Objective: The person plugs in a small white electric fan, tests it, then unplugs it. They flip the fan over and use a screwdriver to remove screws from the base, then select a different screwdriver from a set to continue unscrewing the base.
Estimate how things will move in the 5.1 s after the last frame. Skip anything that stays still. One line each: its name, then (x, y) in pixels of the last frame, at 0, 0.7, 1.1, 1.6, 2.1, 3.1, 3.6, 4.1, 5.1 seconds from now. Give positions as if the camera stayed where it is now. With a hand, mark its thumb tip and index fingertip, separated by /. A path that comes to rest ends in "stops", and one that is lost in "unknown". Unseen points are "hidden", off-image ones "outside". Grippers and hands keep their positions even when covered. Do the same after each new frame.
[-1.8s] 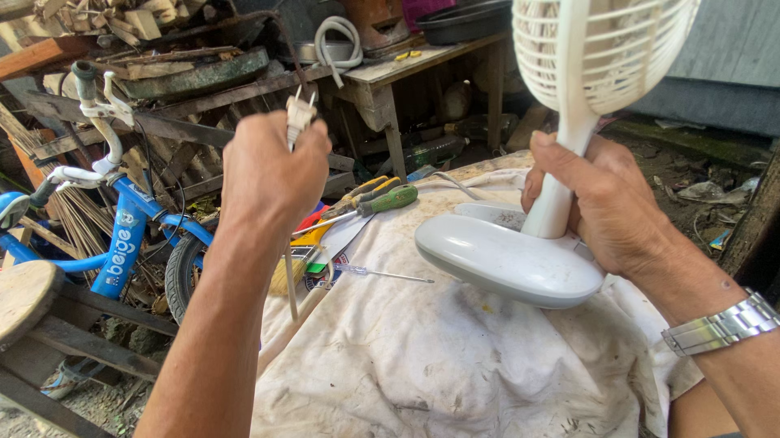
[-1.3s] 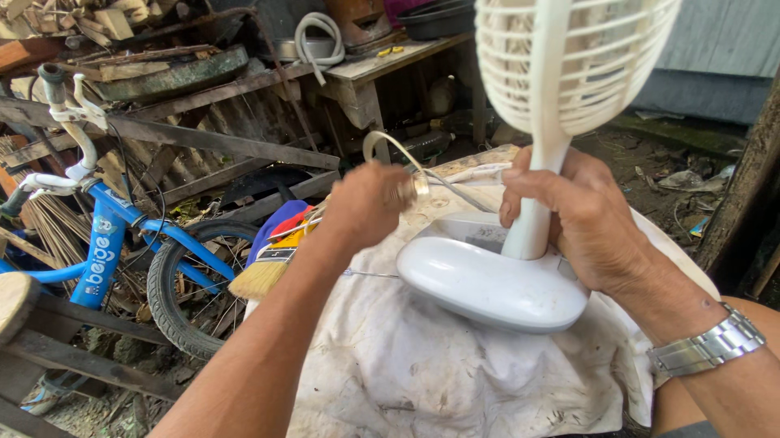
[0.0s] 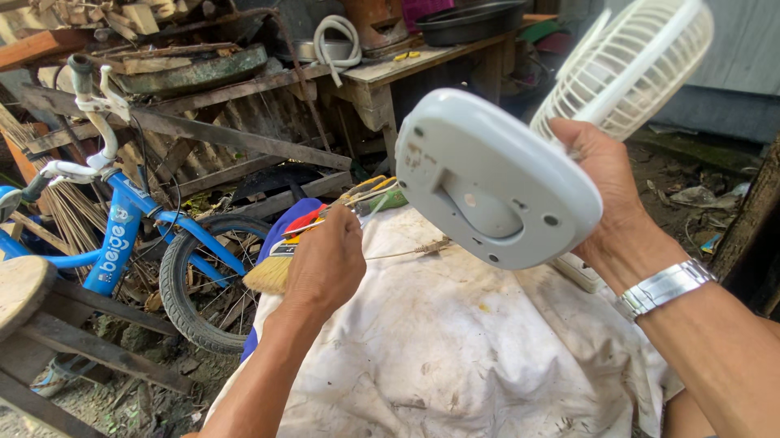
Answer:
small white electric fan: (548, 152) (482, 159) (494, 148) (505, 162) (484, 203) (507, 199) (488, 190) (484, 204) (488, 201)
thin clear-handled screwdriver: hidden (358, 203) (325, 196) (354, 210) (313, 256) (352, 237) (354, 255) (352, 263) (359, 269)
small black rubber foot: (403, 185) (384, 174) (373, 167) (370, 172) hidden hidden hidden hidden hidden
small black rubber foot: (418, 131) (378, 116) (413, 80) (412, 89) (372, 176) (392, 197) (369, 196) (364, 215) (368, 213)
small black rubber foot: (494, 258) (476, 258) (474, 259) (461, 279) (438, 317) (467, 302) (477, 298) (481, 310) (482, 313)
small black rubber foot: (551, 220) (523, 159) (558, 172) (550, 209) (502, 286) (516, 284) (491, 239) (481, 251) (487, 258)
left hand: (359, 231)/(353, 232) (374, 198)/(385, 224) (377, 178)/(350, 161) (372, 184)/(364, 177) (342, 229)/(347, 236) (372, 234)/(365, 238) (376, 252)/(377, 256) (378, 266)/(390, 265) (384, 262)/(394, 273)
right hand: (555, 125)/(531, 131) (519, 122)/(496, 118) (529, 129)/(503, 124) (532, 151)/(503, 148) (486, 191)/(462, 192) (500, 179)/(492, 194) (495, 157)/(473, 159) (487, 163)/(457, 178) (491, 168)/(461, 178)

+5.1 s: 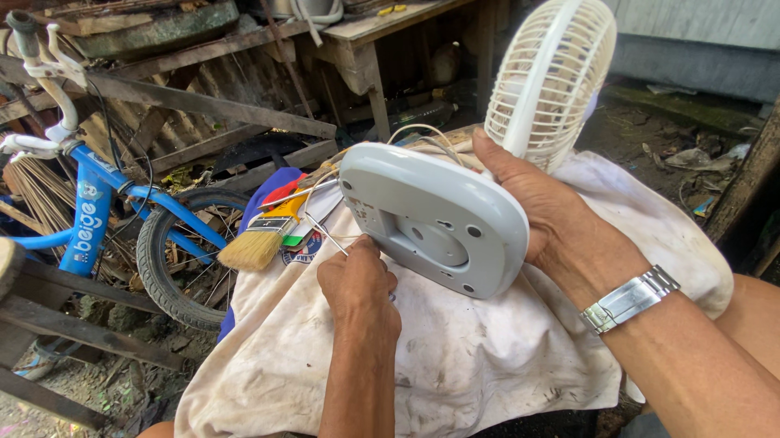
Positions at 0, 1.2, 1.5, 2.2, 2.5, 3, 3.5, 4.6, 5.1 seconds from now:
small white electric fan: (475, 170) (465, 171) (469, 172) (474, 172) (469, 166) (466, 166) (466, 166) (455, 173) (454, 174)
thin clear-handled screwdriver: (338, 246) (329, 249) (322, 254) (328, 215) (334, 216) (322, 222) (318, 214) (314, 222) (332, 193)
small black rubber foot: (468, 288) (466, 281) (484, 283) (488, 283) (486, 278) (484, 275) stops
small black rubber foot: (474, 231) (455, 207) (471, 202) (480, 206) (468, 194) (462, 188) (467, 193) (458, 187) (456, 188)
left hand: (367, 237)/(377, 249) (354, 282)/(349, 278) (343, 279)/(341, 279) (355, 203)/(343, 198) (359, 203)/(350, 198) (354, 197)/(345, 200) (339, 191)/(345, 198) (339, 191)/(341, 184) (341, 193)/(343, 206)
right hand: (478, 133)/(447, 145) (485, 171)/(447, 187) (484, 193)/(461, 194) (492, 186)/(463, 186) (484, 192)/(460, 189) (482, 192)/(457, 188) stops

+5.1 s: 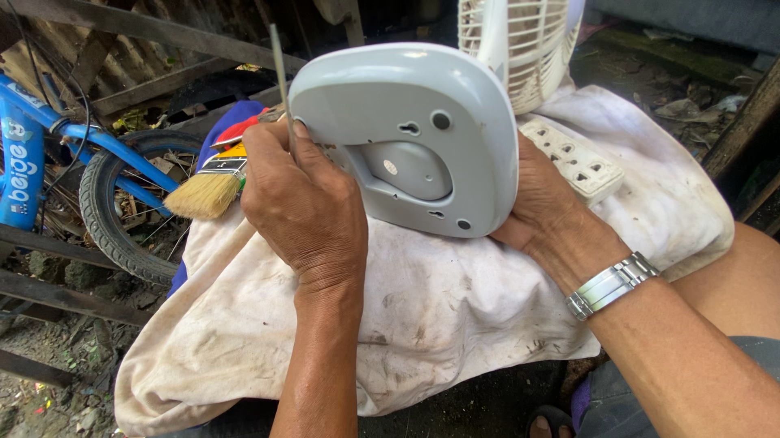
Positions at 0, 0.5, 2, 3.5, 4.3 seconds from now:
small white electric fan: (439, 103) (438, 105) (458, 108) (455, 61) (421, 68)
thin clear-handled screwdriver: (289, 122) (282, 134) (366, 53) (505, 87) (517, 98)
small black rubber foot: (464, 224) (467, 222) (419, 255) hidden hidden
small black rubber foot: (441, 120) (447, 118) (547, 227) (510, 247) (509, 246)
left hand: (299, 122)/(303, 139) (303, 118)/(309, 92) (411, 48)/(411, 54) (497, 108)/(482, 99) (514, 147)/(485, 95)
right hand: (471, 119)/(438, 125) (456, 36)/(436, 63) (520, 130)/(475, 115) (496, 156)/(477, 162) (495, 156)/(477, 160)

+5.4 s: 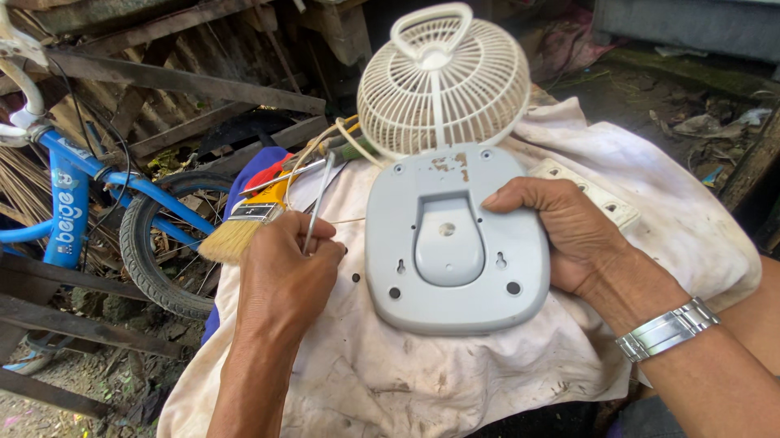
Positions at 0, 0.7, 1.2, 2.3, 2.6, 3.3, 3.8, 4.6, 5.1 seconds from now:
small white electric fan: (446, 170) (460, 155) (465, 152) stops
thin clear-handled screwdriver: (312, 225) (315, 239) (370, 270) (408, 260) (403, 260) (314, 243) (308, 241) (483, 285) (504, 305)
small black rubber foot: (395, 292) (393, 271) (390, 257) hidden hidden hidden (330, 267) stops
small black rubber foot: (513, 288) (507, 281) (495, 275) (494, 274) (494, 274) (496, 276) (495, 275) (490, 273) hidden
left hand: (336, 245)/(325, 238) (329, 253)/(335, 247) (386, 273)/(383, 239) (389, 257)/(380, 260) (383, 253)/(373, 253) (333, 259)/(330, 262) (319, 263)/(324, 256) (489, 294)/(488, 262) (492, 302)/(492, 282)
right hand: (492, 202)/(459, 191) (498, 197)/(471, 167) (498, 190)/(475, 166) (495, 189)/(473, 167) (493, 190)/(471, 166) (497, 192)/(479, 168) (498, 191)/(478, 165) stops

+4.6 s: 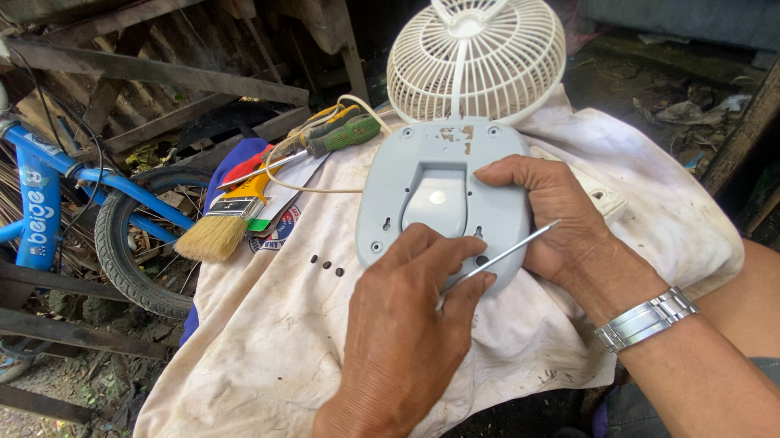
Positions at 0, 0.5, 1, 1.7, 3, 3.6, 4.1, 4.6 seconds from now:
thin clear-handled screwdriver: (475, 271) (497, 291) (515, 282) (499, 303) (288, 244) (294, 224) (272, 209) hidden
small black rubber foot: (481, 260) hidden hidden hidden hidden (309, 262) stops
left hand: (482, 281)/(480, 249) (485, 289)/(484, 268) (487, 273)/(482, 259) (484, 290)/(485, 269) (303, 261)/(302, 258) (275, 246)/(283, 221) (230, 207)/(248, 207) (306, 248)/(320, 230)

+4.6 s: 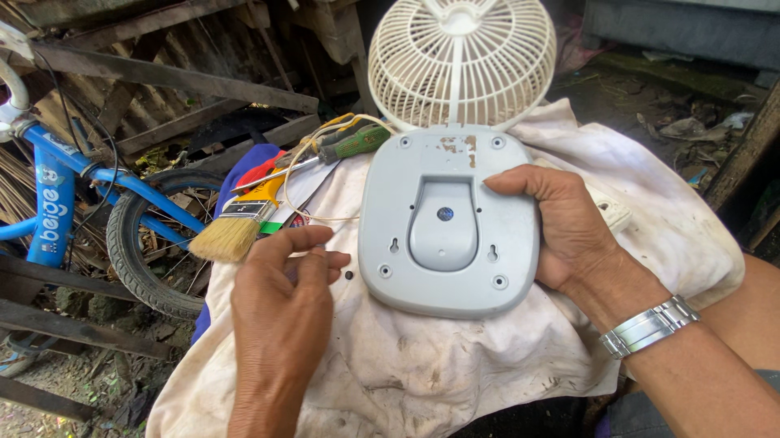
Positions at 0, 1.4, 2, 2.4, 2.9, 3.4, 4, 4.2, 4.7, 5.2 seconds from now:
small white electric fan: (452, 144) (448, 160) (447, 158) (444, 161) stops
yellow-handled paintbrush: (244, 215) (244, 209) (236, 210) (237, 206) (242, 192) (235, 180) (239, 192) (250, 195) (275, 158) (285, 146)
screwdriver set in card packaging: (292, 203) (292, 203) (292, 203) (292, 203) (292, 203) (292, 203) (292, 203) (292, 203) (305, 189) (309, 199)
left hand: (315, 253)/(329, 235) (253, 238)/(254, 230) (251, 252)/(212, 210) (231, 236)/(213, 201) (238, 221)/(222, 181) (286, 229)/(292, 215) (254, 204)/(207, 170) (253, 234)/(256, 202) (272, 233)/(287, 214) (282, 201)/(288, 187)
right hand: (494, 182)/(460, 162) (489, 182)/(462, 173) (488, 179)/(461, 174) (486, 184)/(460, 176) stops

